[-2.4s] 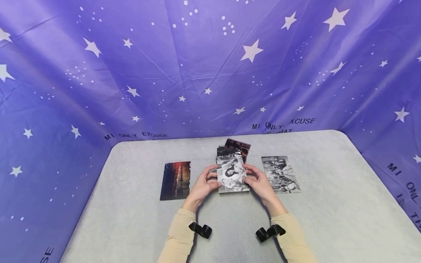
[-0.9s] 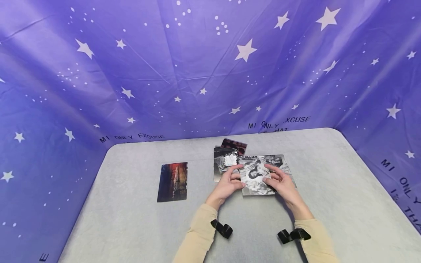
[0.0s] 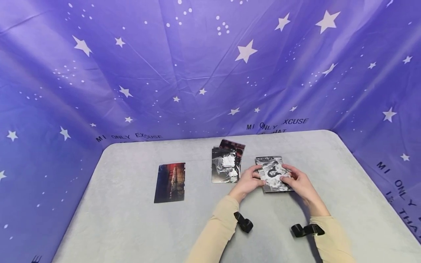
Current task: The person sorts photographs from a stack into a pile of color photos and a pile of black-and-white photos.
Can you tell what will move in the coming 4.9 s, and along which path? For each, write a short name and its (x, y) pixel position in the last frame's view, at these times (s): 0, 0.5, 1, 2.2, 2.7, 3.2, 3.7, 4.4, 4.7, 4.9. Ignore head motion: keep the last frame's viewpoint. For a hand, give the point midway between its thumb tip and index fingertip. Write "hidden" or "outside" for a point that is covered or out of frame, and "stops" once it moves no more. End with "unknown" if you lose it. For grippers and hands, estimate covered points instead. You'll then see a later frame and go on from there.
left hand: (268, 175) (270, 175) (269, 175) (256, 179) (245, 178) (231, 175) (215, 170) stops
right hand: (286, 172) (287, 173) (285, 174) (280, 169) (270, 170) (260, 170) (252, 170) (243, 169) stops

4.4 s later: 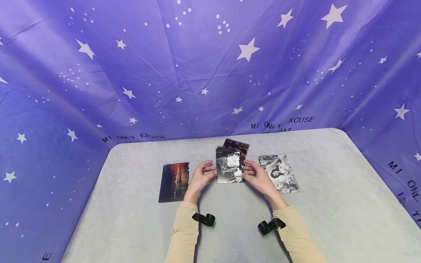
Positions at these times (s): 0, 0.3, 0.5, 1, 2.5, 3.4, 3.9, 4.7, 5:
dark glossy black-and-white photo: (230, 165) (230, 166) (229, 168) (225, 172) (217, 176) (218, 177) (234, 176) (265, 175) (272, 174)
left hand: (217, 168) (217, 169) (216, 170) (212, 174) (206, 177) (207, 178) (223, 174) (255, 174) (263, 174)
right hand: (247, 169) (248, 169) (247, 169) (242, 172) (231, 173) (232, 174) (249, 172) (281, 172) (289, 172)

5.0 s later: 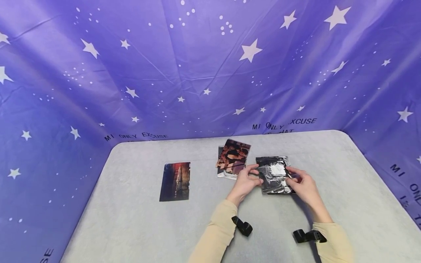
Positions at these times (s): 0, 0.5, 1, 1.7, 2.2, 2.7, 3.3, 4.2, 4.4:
left hand: (265, 175) (271, 174) (272, 173) (261, 175) (248, 172) (229, 164) (224, 156) (223, 161) (221, 162)
right hand: (291, 174) (296, 175) (295, 175) (285, 167) (273, 160) (258, 158) (249, 158) (246, 159) (245, 160)

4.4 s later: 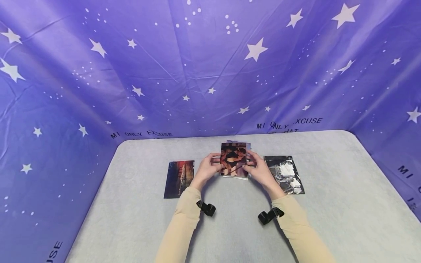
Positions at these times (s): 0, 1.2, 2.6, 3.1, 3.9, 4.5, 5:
reddish color photo of people: (234, 160) (223, 171) (198, 178) (187, 178) (179, 179) stops
left hand: (225, 161) (211, 168) (186, 178) (176, 179) (169, 179) (169, 178) (175, 174)
right hand: (249, 159) (238, 167) (211, 175) (200, 175) (193, 177) (197, 177) (217, 174)

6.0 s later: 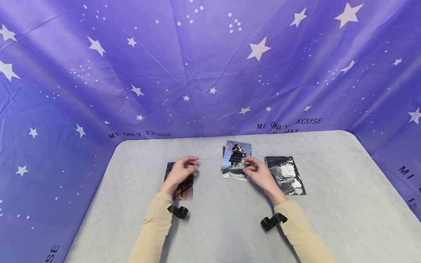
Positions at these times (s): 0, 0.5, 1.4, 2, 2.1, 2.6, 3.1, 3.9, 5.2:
blue color photo of a couple on a ship: (236, 158) (236, 158) (236, 158) (234, 162) (234, 164) (232, 168) (225, 171) (207, 174) (183, 181)
left hand: (200, 165) (215, 163) (223, 157) (222, 162) (222, 163) (222, 170) (216, 173) (198, 177) (174, 184)
right hand: (247, 165) (252, 162) (255, 160) (252, 164) (252, 165) (248, 169) (240, 171) (222, 175) (197, 183)

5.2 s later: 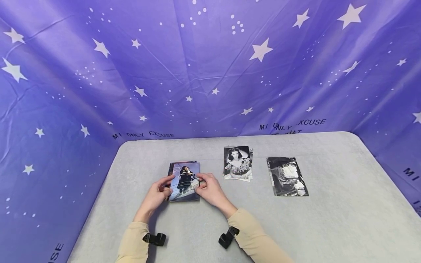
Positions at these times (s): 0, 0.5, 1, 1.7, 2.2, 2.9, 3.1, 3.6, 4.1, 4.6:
left hand: (176, 184) (173, 186) (171, 186) (172, 184) (174, 183) (183, 183) (188, 183) (205, 180) (221, 174) (227, 172)
right hand: (199, 184) (196, 184) (194, 184) (197, 183) (210, 179) (231, 172) (238, 170) (250, 168) (255, 169) (254, 171)

